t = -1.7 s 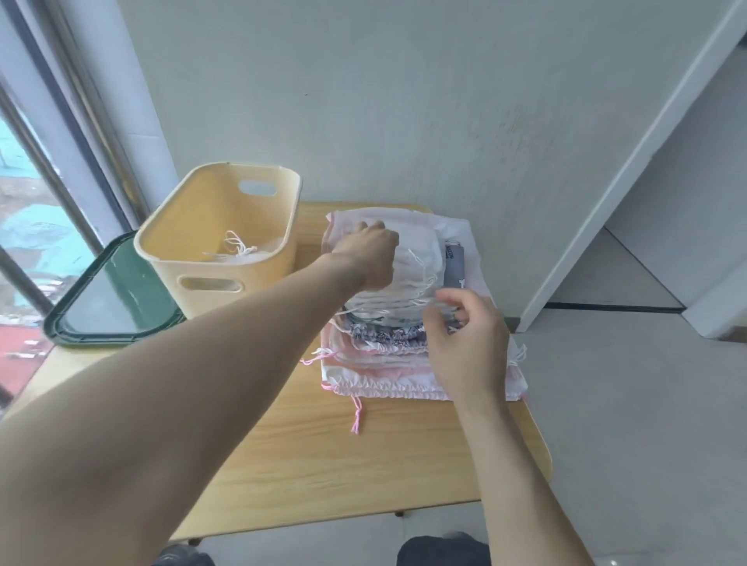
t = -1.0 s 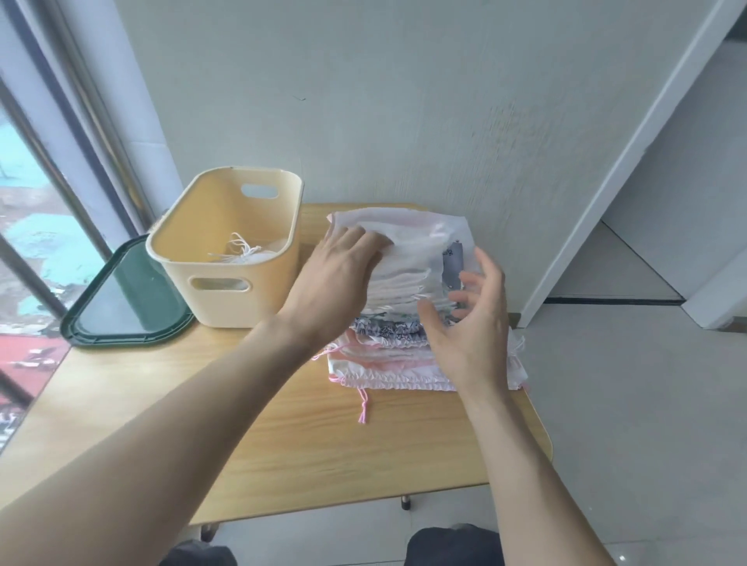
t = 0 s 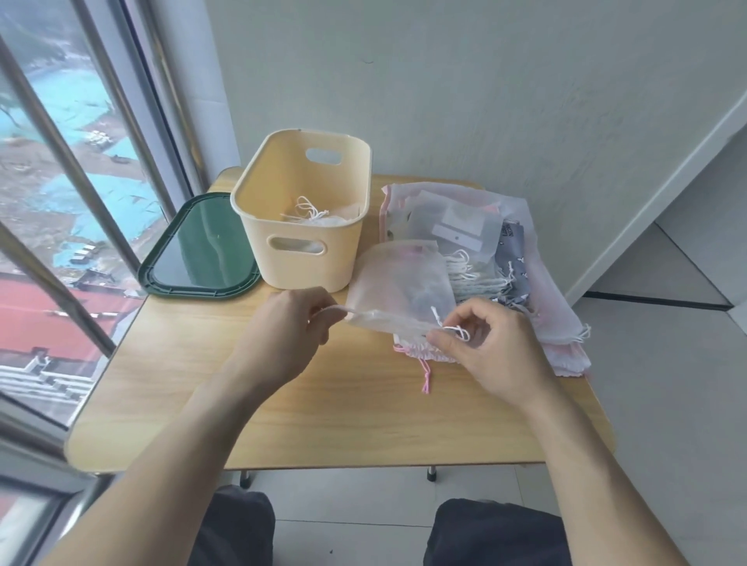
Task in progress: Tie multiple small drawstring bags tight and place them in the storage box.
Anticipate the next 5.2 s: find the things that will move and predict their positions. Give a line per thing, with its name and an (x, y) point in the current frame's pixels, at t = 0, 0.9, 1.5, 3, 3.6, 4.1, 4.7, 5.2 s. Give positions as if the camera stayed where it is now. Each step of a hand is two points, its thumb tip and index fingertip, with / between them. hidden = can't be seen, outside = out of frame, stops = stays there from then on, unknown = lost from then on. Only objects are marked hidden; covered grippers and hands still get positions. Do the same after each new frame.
translucent white drawstring bag with small pink item: (399, 289) (403, 299) (405, 292) (389, 332) (387, 326) (392, 312) (385, 322) (380, 320)
left hand: (341, 305)/(336, 327) (317, 255)/(313, 296) (313, 252)/(287, 295) (373, 301)/(371, 275) (363, 354)/(346, 391) (361, 322)/(340, 349) (377, 325)/(368, 343) (384, 329)/(375, 345)
right hand: (427, 336)/(443, 326) (454, 373)/(465, 384) (559, 284)/(575, 325) (414, 263)/(393, 274) (399, 287)/(404, 256) (384, 369)/(408, 374) (389, 352)/(413, 356) (391, 341)/(399, 355)

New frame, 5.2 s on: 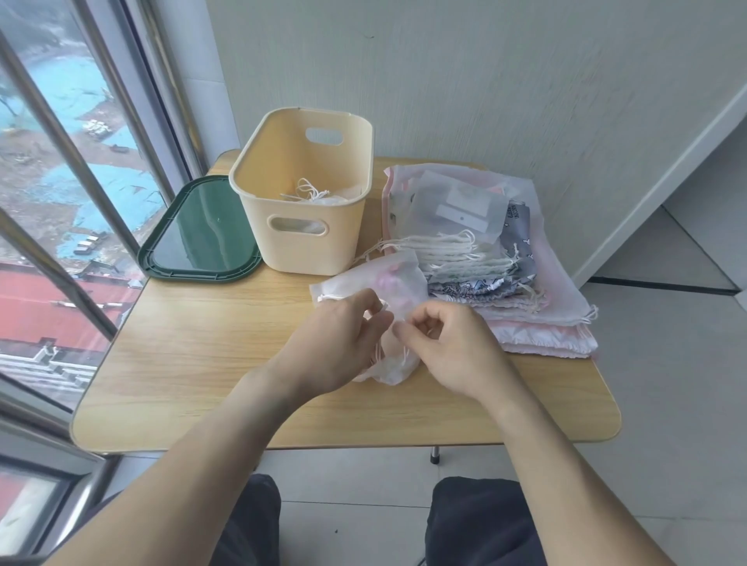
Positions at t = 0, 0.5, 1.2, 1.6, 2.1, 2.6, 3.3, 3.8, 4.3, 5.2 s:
translucent white drawstring bag with small pink item: (383, 301) (370, 323) (324, 308) (319, 313) (346, 362) (337, 390) (347, 394) (347, 396) (350, 398) (357, 335)
left hand: (388, 310)/(378, 326) (400, 304)/(391, 312) (408, 309)/(399, 321) (402, 310)/(390, 318) (392, 293)/(365, 352) (381, 314)/(378, 355) (405, 339)/(397, 379) (396, 335)/(367, 392) (428, 335)/(396, 373) (392, 335)/(409, 325)
right hand: (395, 322)/(402, 337) (384, 339)/(377, 357) (397, 316)/(382, 329) (392, 298)/(384, 328) (397, 308)/(387, 330) (395, 303)/(380, 331) (392, 304)/(384, 336) (396, 308)/(389, 340) (391, 314)/(400, 353) (406, 304)/(407, 342)

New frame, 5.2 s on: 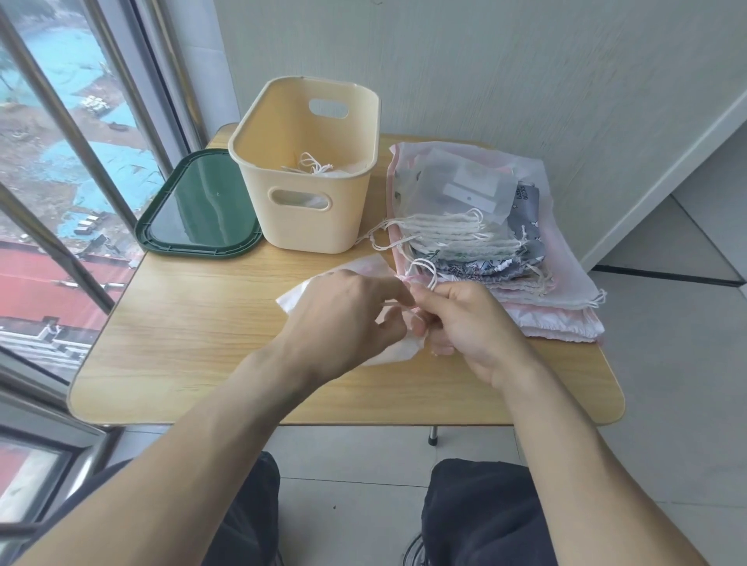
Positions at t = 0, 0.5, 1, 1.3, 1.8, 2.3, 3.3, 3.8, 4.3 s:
translucent white drawstring bag with small pink item: (360, 313) (364, 341) (361, 340) (350, 330) (351, 329) (352, 335) (321, 294) (368, 306) (300, 297)
left hand: (396, 314)/(413, 304) (402, 312)/(395, 326) (390, 304)/(394, 321) (387, 295)/(390, 312) (408, 309)/(402, 328) (388, 312)/(382, 330) (384, 315)/(355, 339) (366, 263)/(337, 299) (383, 271)/(381, 302)
right hand: (410, 283)/(410, 322) (407, 281)/(412, 279) (396, 321)/(406, 317) (459, 284)/(459, 308) (442, 293)/(432, 262) (413, 316)/(415, 327) (391, 360)/(424, 357) (419, 298)/(426, 328) (379, 335)/(389, 355)

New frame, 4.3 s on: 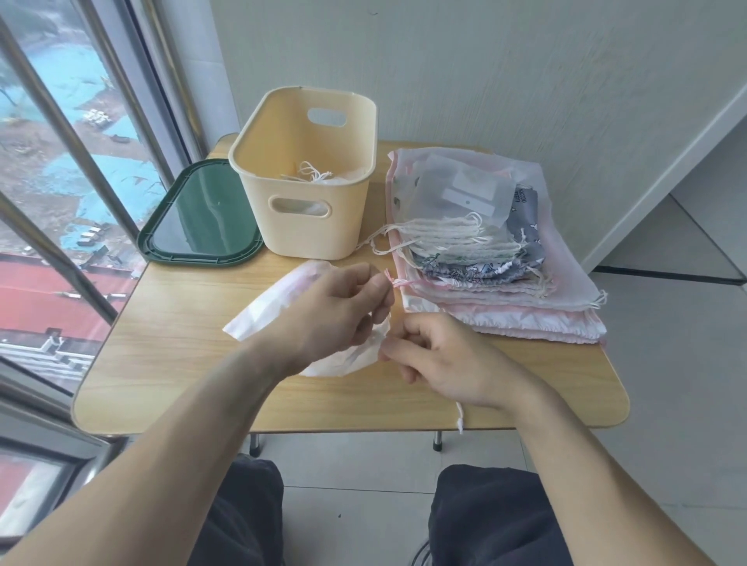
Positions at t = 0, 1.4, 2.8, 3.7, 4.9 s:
translucent white drawstring bag with small pink item: (301, 303) (338, 337) (349, 359) (341, 354) (328, 340)
left hand: (384, 276)/(382, 307) (399, 304)/(390, 336) (406, 303)/(386, 312) (394, 294)/(374, 305) (373, 284)/(360, 307)
right hand: (381, 341)/(391, 360) (394, 332)/(405, 332) (399, 332)/(410, 333) (393, 320)/(406, 328) (401, 357)/(410, 368)

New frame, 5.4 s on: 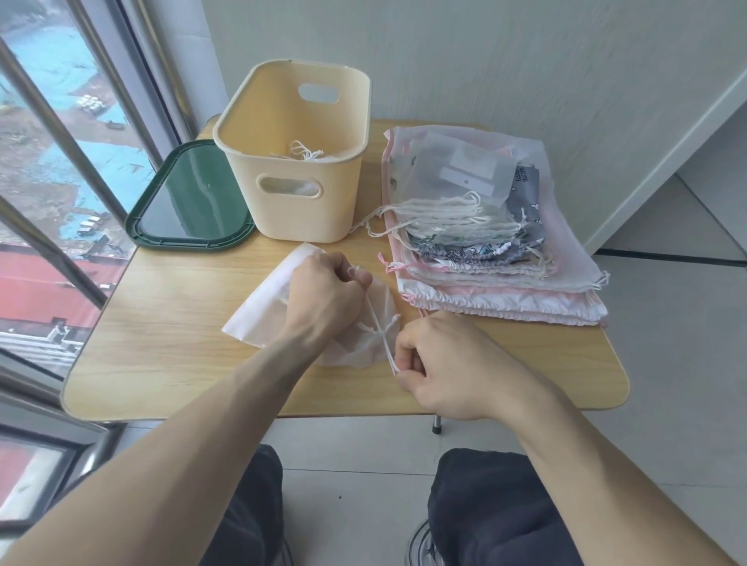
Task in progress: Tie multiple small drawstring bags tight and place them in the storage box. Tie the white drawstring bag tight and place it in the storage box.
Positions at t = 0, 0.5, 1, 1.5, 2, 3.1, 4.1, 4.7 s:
translucent white drawstring bag with small pink item: (313, 315) (327, 332) (355, 325) (362, 293) (361, 299) (353, 191) (321, 152) (321, 152)
left hand: (360, 272)/(350, 289) (353, 251)/(361, 284) (391, 269)/(402, 254) (322, 266)/(336, 245) (363, 259)/(379, 264) (316, 144)/(316, 169) (298, 119)/(289, 101) (336, 65)/(345, 79)
right hand: (403, 370)/(412, 382) (394, 341)/(414, 342) (378, 317)/(378, 276) (377, 292)/(378, 263) (390, 239)/(370, 233) (406, 235)/(438, 205) (420, 235)/(435, 218) (449, 230)/(456, 219)

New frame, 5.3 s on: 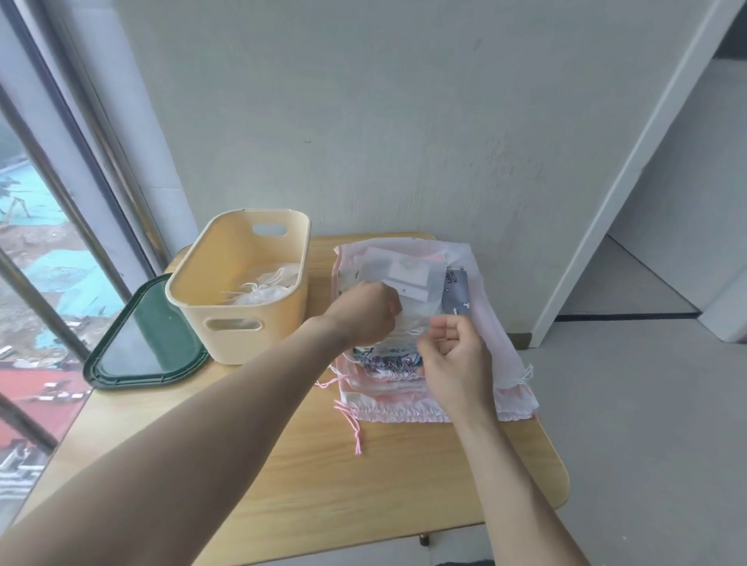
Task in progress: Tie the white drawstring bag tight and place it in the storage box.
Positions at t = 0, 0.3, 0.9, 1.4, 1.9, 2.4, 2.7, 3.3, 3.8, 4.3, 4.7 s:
translucent white drawstring bag with white box: (402, 286) (400, 303) (330, 363) (328, 365) (324, 370) (331, 374) (326, 389) (323, 403) (317, 401) (319, 414) (308, 410)
left hand: (381, 311)/(397, 311) (398, 300)/(407, 297) (293, 416)/(305, 396) (266, 393)/(256, 420) (239, 353)/(228, 393) (308, 393)/(271, 437) (299, 409)/(256, 442) (284, 425)/(256, 479) (273, 403)/(244, 440) (302, 387)/(303, 371) (301, 445)/(255, 475)
right hand: (422, 337)/(427, 321) (400, 334)/(427, 293) (337, 424)/(352, 416) (374, 396)/(364, 397) (376, 397)/(372, 408) (424, 347)/(424, 359) (373, 399)/(368, 429) (350, 431)/(372, 463) (340, 456)/(366, 471) (325, 485)/(357, 498) (318, 456)/(336, 475)

